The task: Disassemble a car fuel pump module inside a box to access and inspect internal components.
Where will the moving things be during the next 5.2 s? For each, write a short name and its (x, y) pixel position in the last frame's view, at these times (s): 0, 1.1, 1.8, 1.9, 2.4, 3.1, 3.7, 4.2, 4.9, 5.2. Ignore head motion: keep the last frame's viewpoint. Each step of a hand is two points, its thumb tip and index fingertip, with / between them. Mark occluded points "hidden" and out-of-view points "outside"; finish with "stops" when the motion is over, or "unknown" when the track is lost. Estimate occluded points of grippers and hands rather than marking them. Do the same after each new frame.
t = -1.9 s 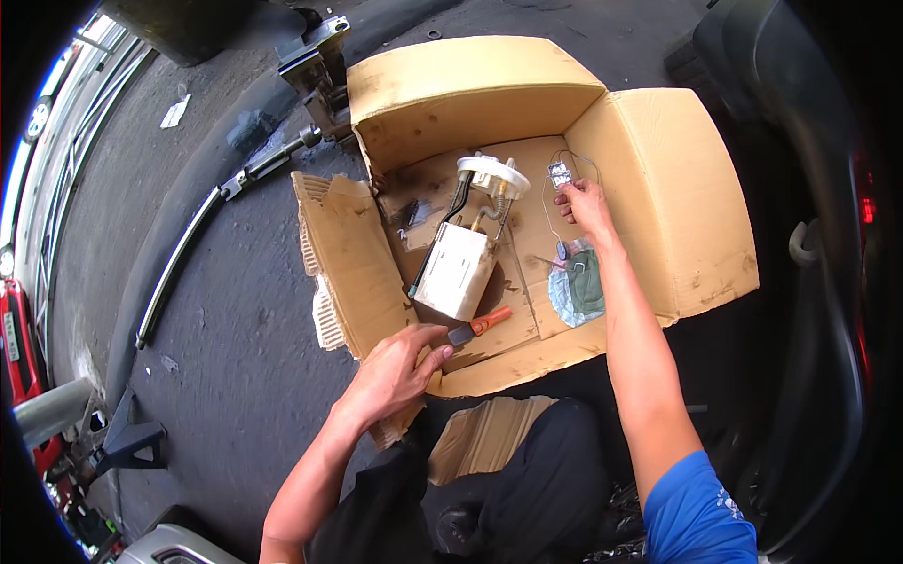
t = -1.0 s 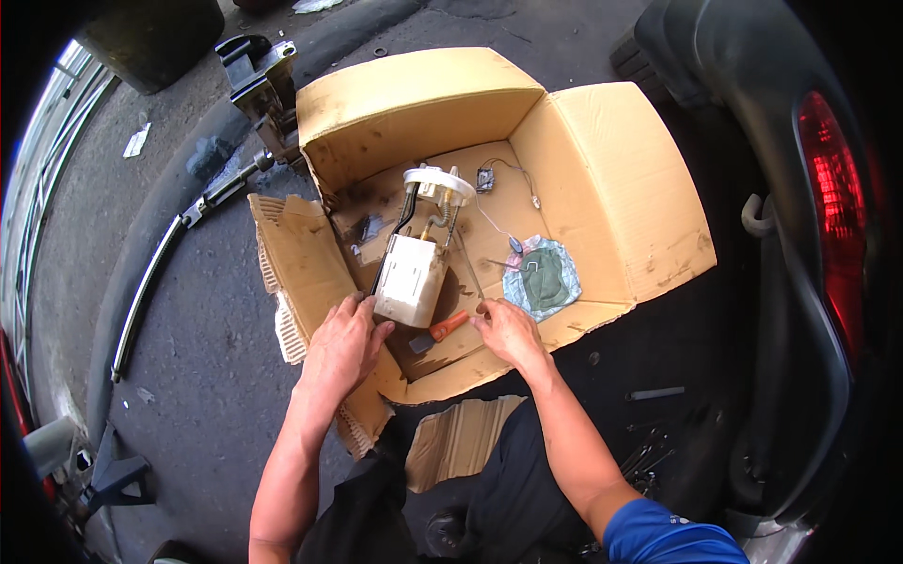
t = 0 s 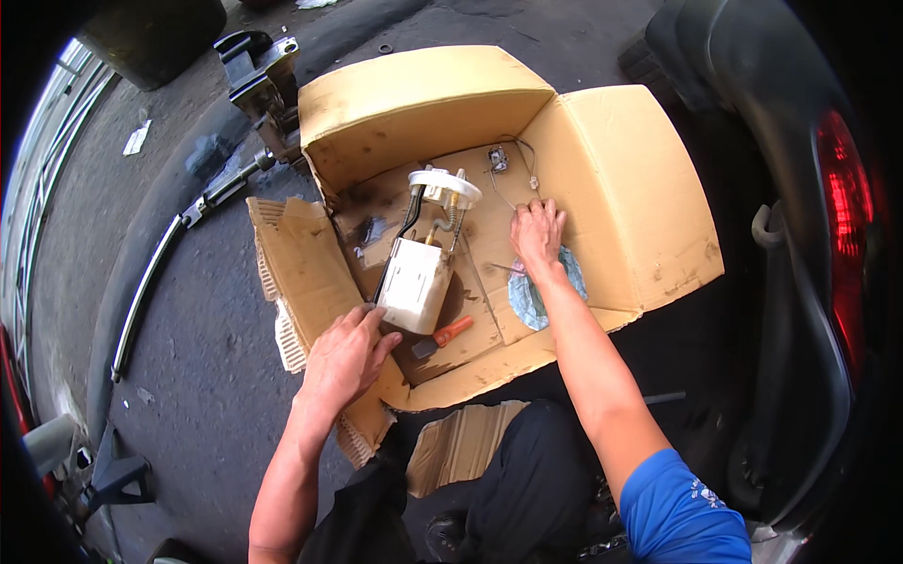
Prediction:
white fuel pump module: (425, 257) (429, 253) (432, 253) (433, 243) (419, 236) (436, 224) (439, 237) (427, 252) stops
left hand: (396, 337)/(380, 311) (413, 231)/(400, 228) (417, 218)/(408, 218) (409, 209)/(404, 208) (379, 238)/(382, 228) (380, 264)/(378, 252) (407, 255)/(398, 229) (396, 273)/(392, 244) (390, 285)/(382, 259) (387, 276)/(379, 275)
right hand: (514, 215)/(520, 214) (446, 248)/(471, 246) (454, 262)/(459, 240) (452, 261)/(459, 228) (436, 280)/(454, 232) (457, 251)/(464, 213) (469, 235)/(463, 224) (468, 254)/(470, 246) (517, 270)/(518, 260) (520, 268)/(526, 262)

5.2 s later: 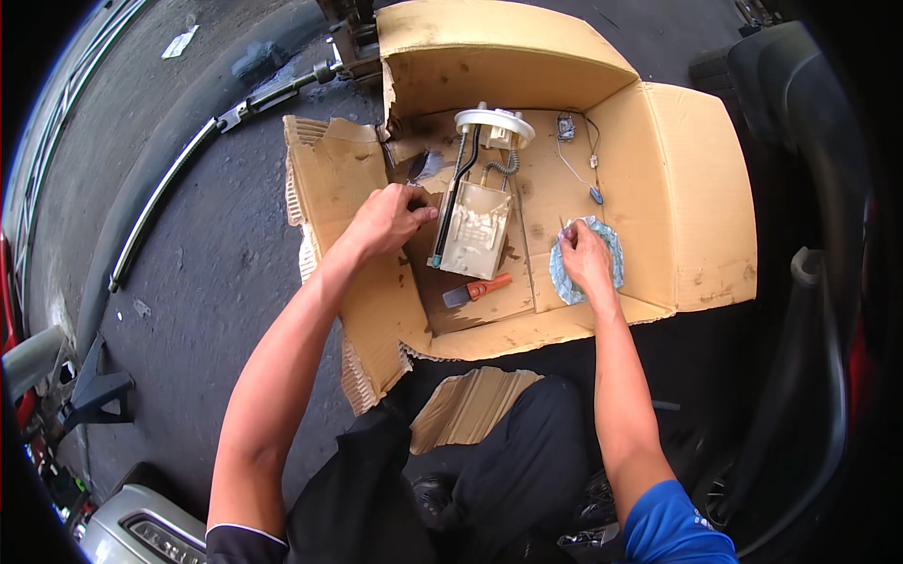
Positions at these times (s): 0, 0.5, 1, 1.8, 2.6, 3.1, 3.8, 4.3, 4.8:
white fuel pump module: (478, 197) (488, 198) (488, 196) (491, 194) (490, 190) (491, 193) (502, 195) (504, 201) (473, 205)
thin metal pick tool: (564, 230) (483, 288) (471, 274) (471, 270) (476, 273) (479, 275) (499, 278) (491, 284) (496, 296)
left hand: (435, 214)/(424, 212) (465, 243)/(442, 237) (468, 243)/(449, 238) (472, 251)/(454, 251) (478, 245)/(460, 254) (479, 200)/(455, 179) (509, 214)/(480, 178) (497, 215)/(472, 189) (464, 234)/(433, 185)
right hand: (564, 238)/(570, 235) (490, 291)/(492, 290) (473, 273)/(477, 275) (476, 274)/(482, 278) (485, 264)/(486, 262) (486, 279)/(486, 275) (507, 276)/(504, 272) (496, 286)/(490, 281) (503, 300)/(496, 288)

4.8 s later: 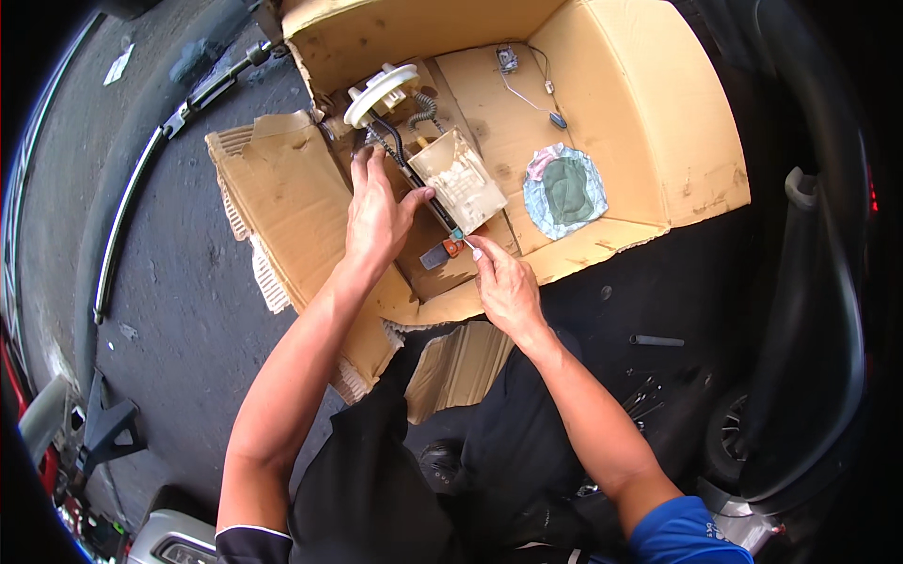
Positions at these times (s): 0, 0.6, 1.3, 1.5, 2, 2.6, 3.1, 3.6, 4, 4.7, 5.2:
white fuel pump module: (430, 155) (450, 151) (447, 149) (446, 147) stops
thin metal pick tool: (471, 247) (486, 236) (491, 232) (489, 230) (496, 224) (505, 215) (509, 223) (503, 225) (505, 225) (505, 220) (500, 220)
left hand: (426, 187)/(384, 143) (438, 218)/(475, 200) (437, 221)/(474, 200) (440, 220)/(477, 198) (456, 212)/(489, 187) (458, 202)/(500, 181) (462, 203)/(502, 182) (468, 218)/(498, 185) (463, 213)/(496, 188) (471, 226)/(496, 190) (477, 222)/(497, 187)
right hand: (479, 250)/(471, 238) (493, 237)/(486, 234) (497, 234)/(498, 233) (499, 234)/(497, 235) (500, 207)/(505, 206) (513, 215)/(513, 214) (513, 221)/(507, 224) (511, 225)/(511, 225) stops

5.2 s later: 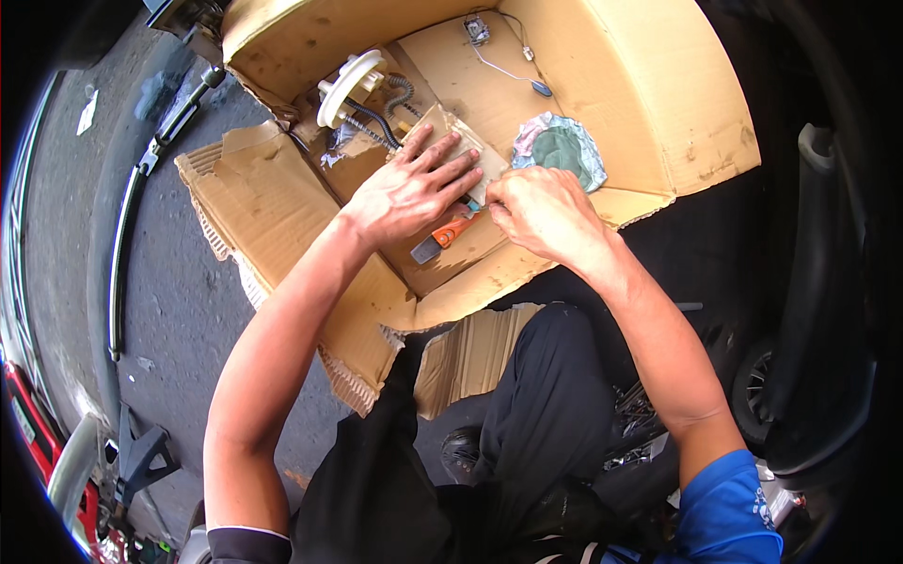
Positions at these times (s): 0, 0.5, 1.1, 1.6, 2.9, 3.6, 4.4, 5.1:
thin metal pick tool: (487, 204) (493, 206) (500, 208) hidden (504, 254) (454, 295) (469, 271) (466, 277)
left hand: (463, 210)/(480, 169) (463, 205)/(481, 164) (461, 203)/(482, 164) (458, 206)/(477, 166) (482, 251)/(484, 237) (406, 274)/(410, 279) (429, 269)/(436, 263) (440, 281)/(437, 270)
right hand: (499, 205)/(504, 204) (499, 196)/(501, 195) (502, 210)/(501, 206) (495, 192)/(497, 190) (518, 253)/(495, 255) (486, 295)/(463, 288) (503, 263)/(479, 265) (497, 266)/(471, 270)

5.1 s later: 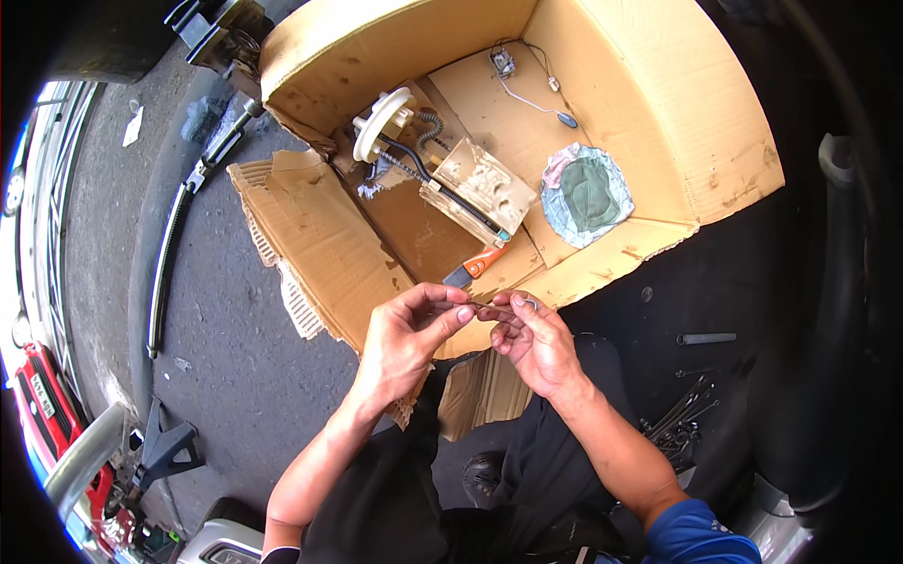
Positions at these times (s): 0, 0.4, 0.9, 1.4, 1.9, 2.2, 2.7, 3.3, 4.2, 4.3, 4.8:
thin metal pick tool: (488, 306) (451, 326) (460, 324) (514, 267) (531, 259) (528, 257) (518, 245) (516, 238) (514, 239) (515, 241) (518, 248)
left hand: (462, 309)/(461, 299) (424, 293)/(426, 294) (428, 291)/(428, 300) (422, 260)/(413, 254) (479, 242)/(519, 182) (474, 248)/(515, 187) (472, 249)/(514, 188) (475, 245)/(522, 185) (477, 243)/(521, 184) (473, 243)/(521, 183) (479, 248)/(521, 184)
right hand: (519, 296)/(495, 299) (472, 336)/(457, 341) (464, 344)/(463, 327) (527, 288)/(523, 282) (539, 268)/(538, 261) (541, 267)/(539, 259) (538, 254)/(545, 252) (537, 233)/(546, 237) (527, 243)/(531, 241) (521, 233)/(526, 232) (528, 253)/(532, 258)

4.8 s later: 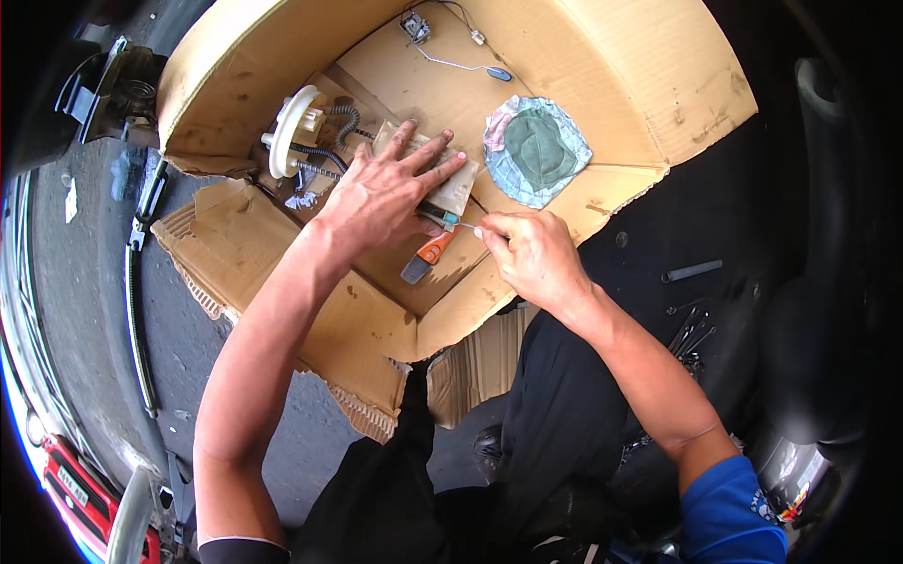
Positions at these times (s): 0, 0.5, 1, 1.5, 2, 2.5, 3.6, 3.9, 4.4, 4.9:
white fuel pump module: (377, 161) (380, 161) (378, 164) (373, 164) (372, 177) (373, 180) (376, 171) (373, 164) stops
thin metal pick tool: (471, 227) (479, 233) (496, 191) (477, 186) (471, 205) (475, 204) (481, 198) (438, 223) (430, 217) (422, 211)
left hand: (431, 233)/(463, 154) (423, 232)/(453, 199) (413, 240)/(435, 213) (409, 235)/(424, 211) (414, 243)/(400, 243) (402, 232)/(404, 249) (369, 205)/(350, 206) (360, 191)/(346, 196) (355, 190)/(346, 191) (353, 197)/(347, 194)
right hand: (483, 230)/(489, 234) (484, 235)/(484, 234) (499, 207)/(494, 203) (465, 200)/(467, 197) (460, 216)/(466, 212) (455, 214)/(464, 218) (459, 203)/(469, 207) (420, 243)/(434, 222) (411, 236)/(424, 226) (405, 231)/(417, 218)

